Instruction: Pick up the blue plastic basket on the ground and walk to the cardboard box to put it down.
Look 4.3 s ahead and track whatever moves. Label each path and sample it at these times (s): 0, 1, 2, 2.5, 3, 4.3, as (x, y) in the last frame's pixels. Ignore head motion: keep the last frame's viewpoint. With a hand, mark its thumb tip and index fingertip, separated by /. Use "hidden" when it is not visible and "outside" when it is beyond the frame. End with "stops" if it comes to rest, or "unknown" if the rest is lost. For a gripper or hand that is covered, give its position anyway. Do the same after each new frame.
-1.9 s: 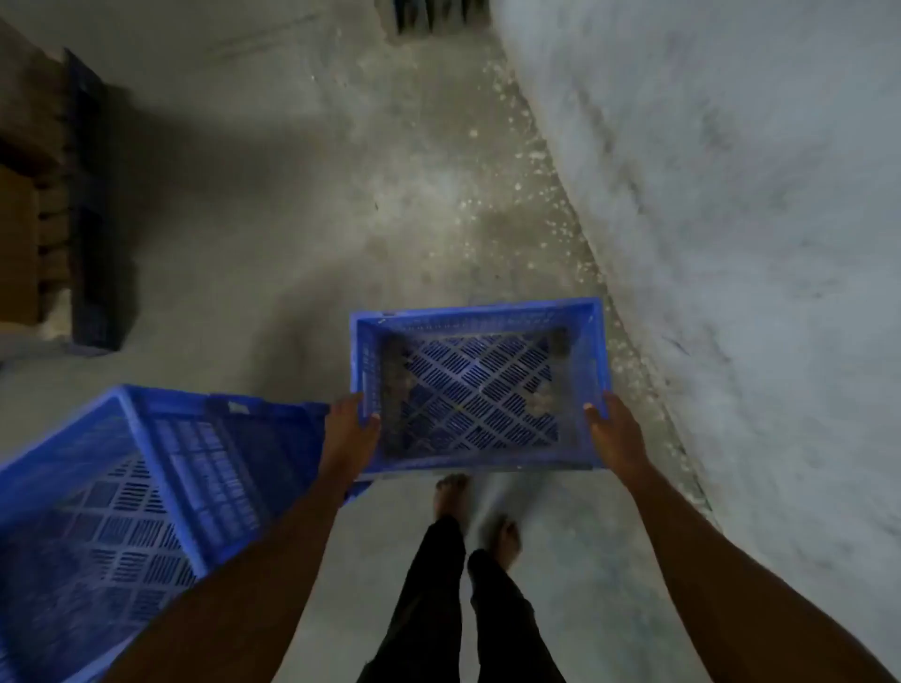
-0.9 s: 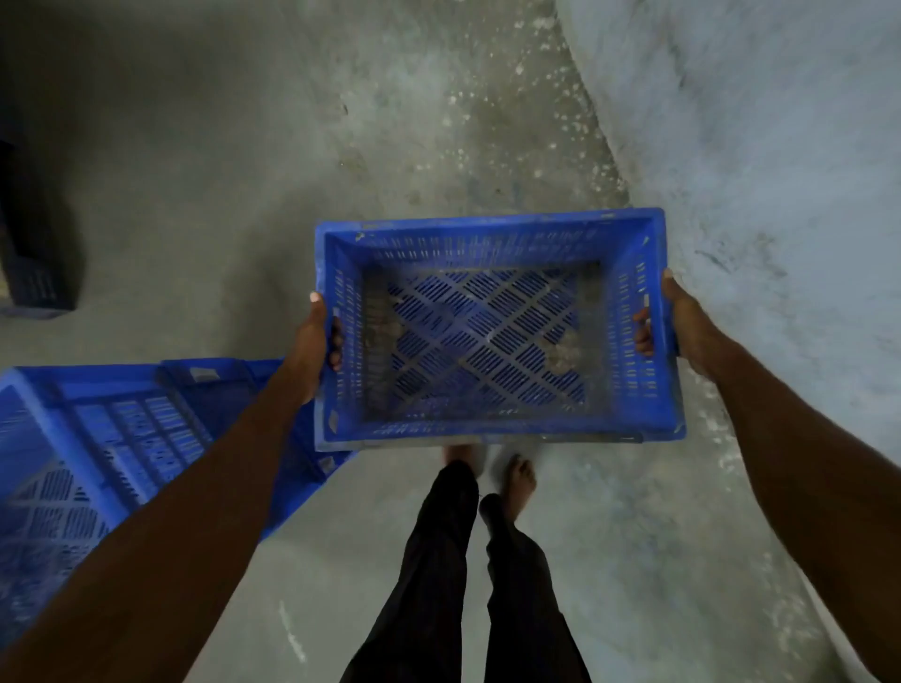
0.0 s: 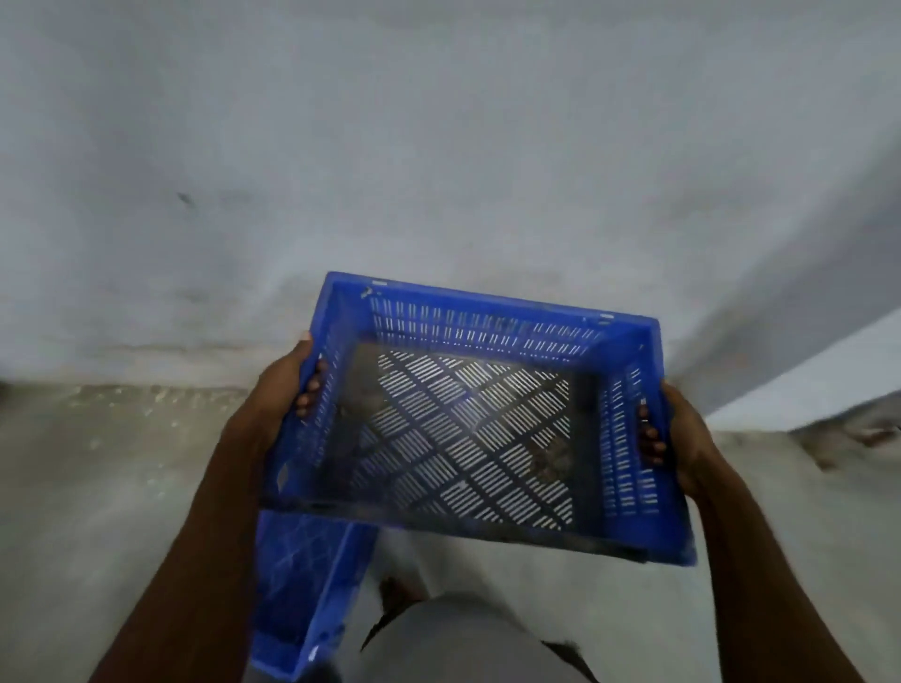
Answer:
blue plastic basket with dirty lattice bottom: (479, 421) outside hidden hidden outside outside
left hand: (309, 330)/(324, 368) outside outside outside outside outside
right hand: (661, 382)/(648, 419) outside unknown

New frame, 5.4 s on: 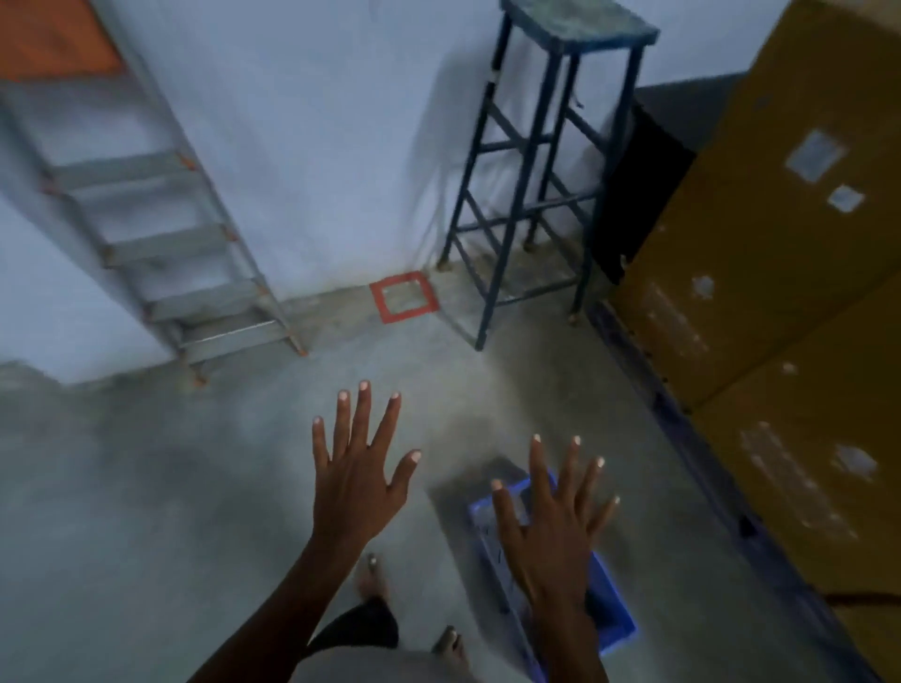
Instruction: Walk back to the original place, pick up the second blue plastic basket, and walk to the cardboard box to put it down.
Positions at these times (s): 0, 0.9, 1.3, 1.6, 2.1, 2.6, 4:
left hand: (411, 455)/(388, 400) outside outside outside outside outside outside
right hand: (499, 486)/(541, 439) outside outside outside outside outside outside

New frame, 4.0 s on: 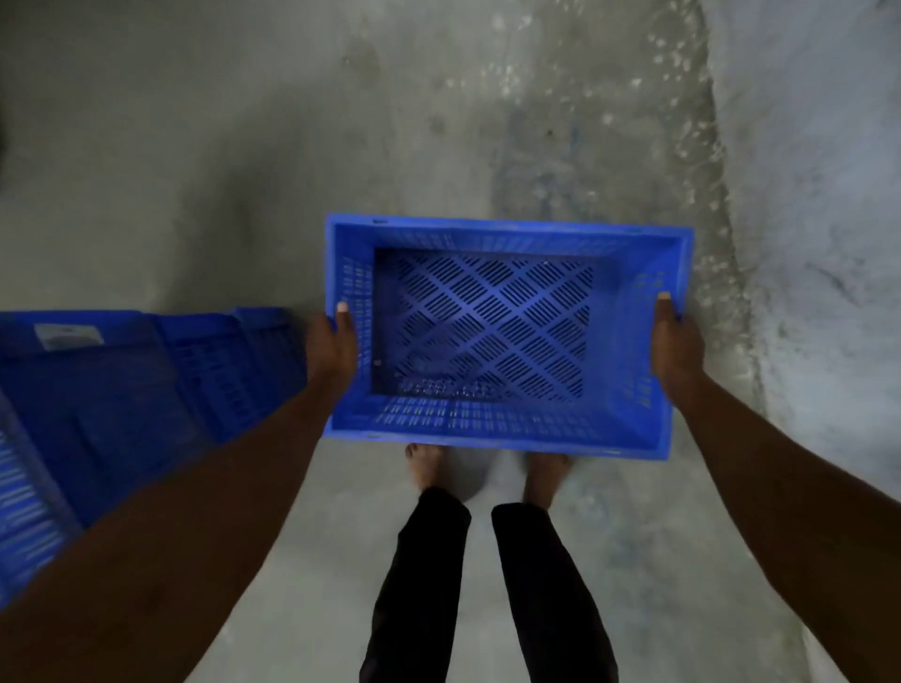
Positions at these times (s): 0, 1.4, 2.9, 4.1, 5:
bright blue plastic basket with lattice bottom: (504, 335) hidden hidden outside outside

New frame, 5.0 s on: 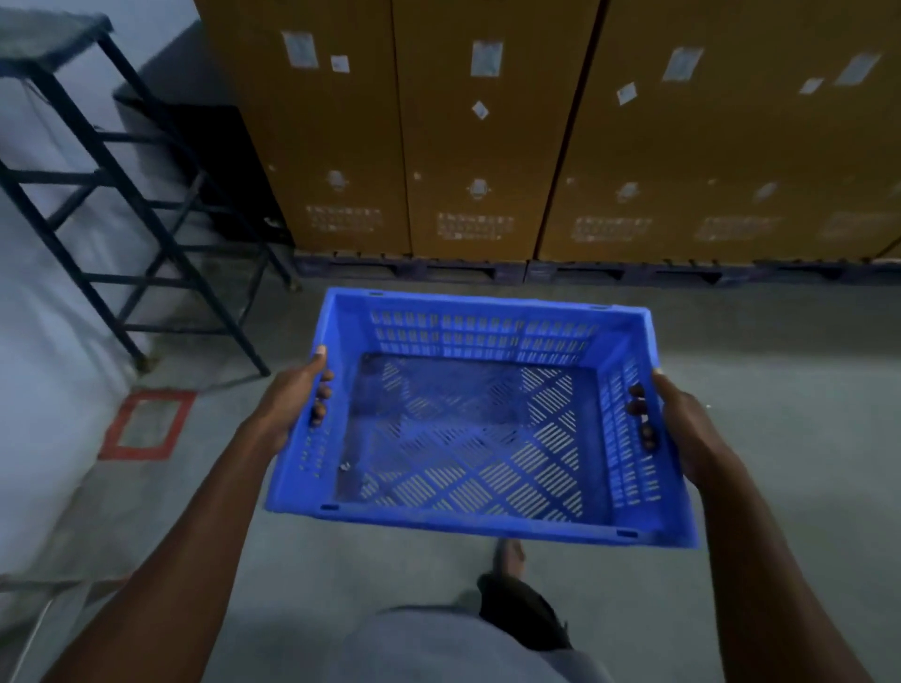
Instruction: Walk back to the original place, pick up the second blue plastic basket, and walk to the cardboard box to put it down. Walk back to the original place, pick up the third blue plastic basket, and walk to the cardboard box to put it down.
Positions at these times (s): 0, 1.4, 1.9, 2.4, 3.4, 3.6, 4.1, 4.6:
bright blue plastic basket with lattice bottom: (483, 417) (467, 370) (472, 367) (471, 367) (466, 346) (466, 346) hidden hidden
left hand: (322, 347)/(331, 377) (397, 356)/(403, 365) (404, 354)/(409, 361) (407, 358)/(396, 362) (334, 317)/(301, 315) (267, 455)/(216, 468) outside unknown
right hand: (654, 370)/(631, 396) (530, 351)/(523, 360) (531, 348)/(527, 357) (528, 348)/(536, 358) (433, 275)/(428, 245) (373, 345)/(348, 311) outside unknown

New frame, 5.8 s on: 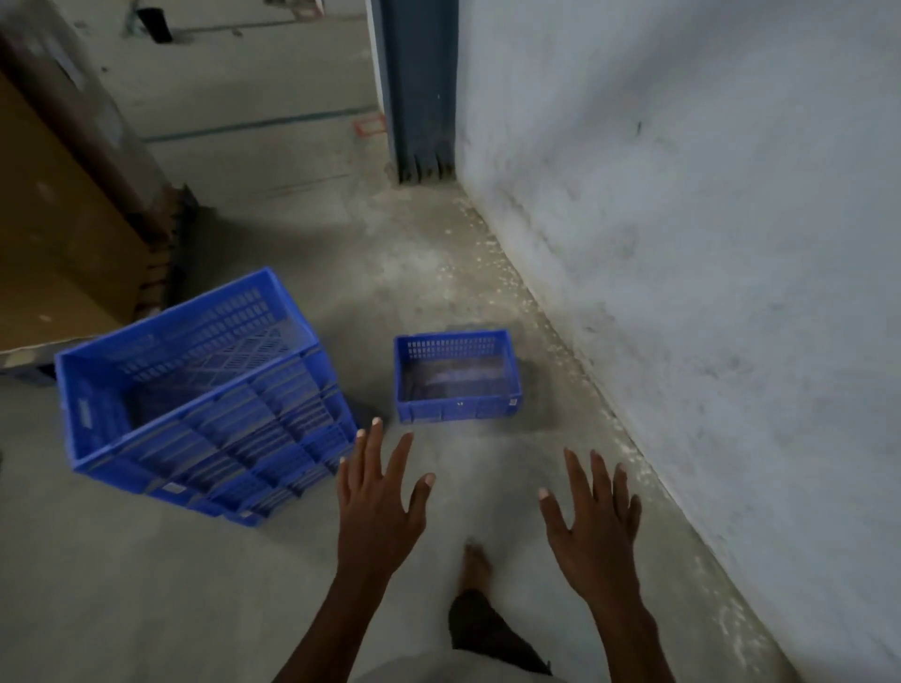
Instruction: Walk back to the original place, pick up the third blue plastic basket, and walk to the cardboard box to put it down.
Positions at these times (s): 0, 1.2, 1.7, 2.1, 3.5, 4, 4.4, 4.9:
blue plastic basket with green-spotted solid bottom: (456, 375) (456, 375) (459, 371) (462, 354) (560, 234) (642, 394) outside outside
left hand: (429, 476)/(406, 433) (418, 354)/(406, 344) (400, 353)/(403, 364) (398, 331)/(403, 343) (488, 129)/(486, 158) (671, 219)/(640, 251) (863, 567)/(782, 571) outside
right hand: (548, 490)/(574, 447) (498, 349)/(510, 348) (510, 347)/(506, 358) (519, 327)/(514, 336) (703, 241)/(677, 257) (785, 565)/(725, 545) outside unknown

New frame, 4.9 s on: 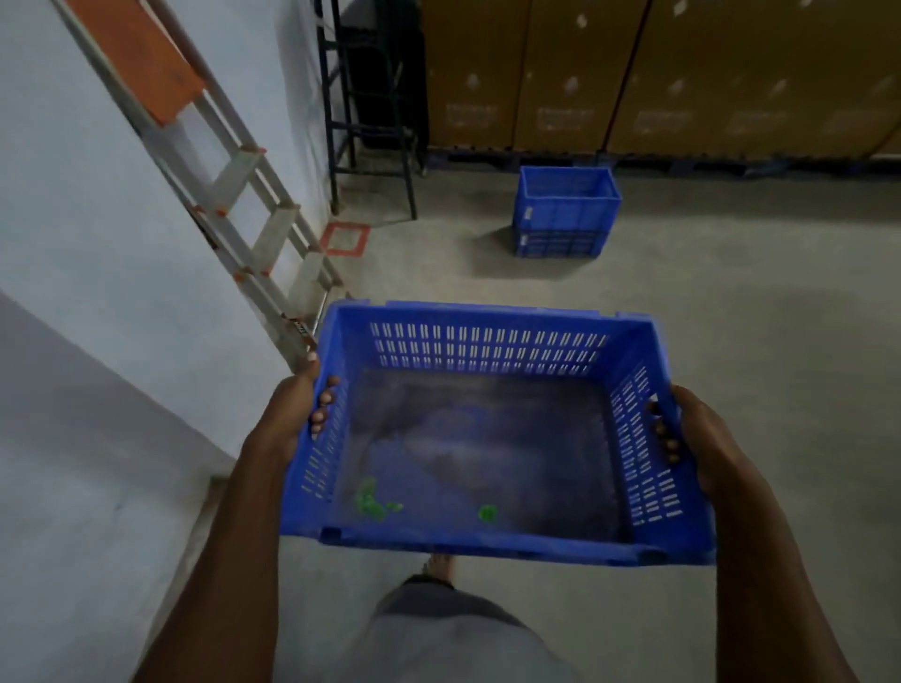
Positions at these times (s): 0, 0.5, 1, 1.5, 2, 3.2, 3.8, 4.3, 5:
blue plastic basket with green-spotted solid bottom: (494, 434) (580, 257) (627, 151) (626, 93) (620, 86) (582, 149) (581, 152) (581, 149) (598, 66)
left hand: (314, 351)/(336, 382) (469, 175)/(475, 199) (528, 108)/(536, 125) (548, 60)/(555, 74) (556, 63)/(561, 76) (531, 138)/(536, 146) (530, 140)/(534, 149) (536, 139)/(528, 144) (561, 55)/(548, 52)
right hand: (666, 386)/(647, 413) (718, 254)/(701, 271) (734, 133)/(724, 150) (708, 81)/(700, 94) (681, 79)/(678, 85) (627, 140)/(623, 146) (627, 141)/(622, 148) (625, 138)/(629, 149) (612, 55)/(619, 48)

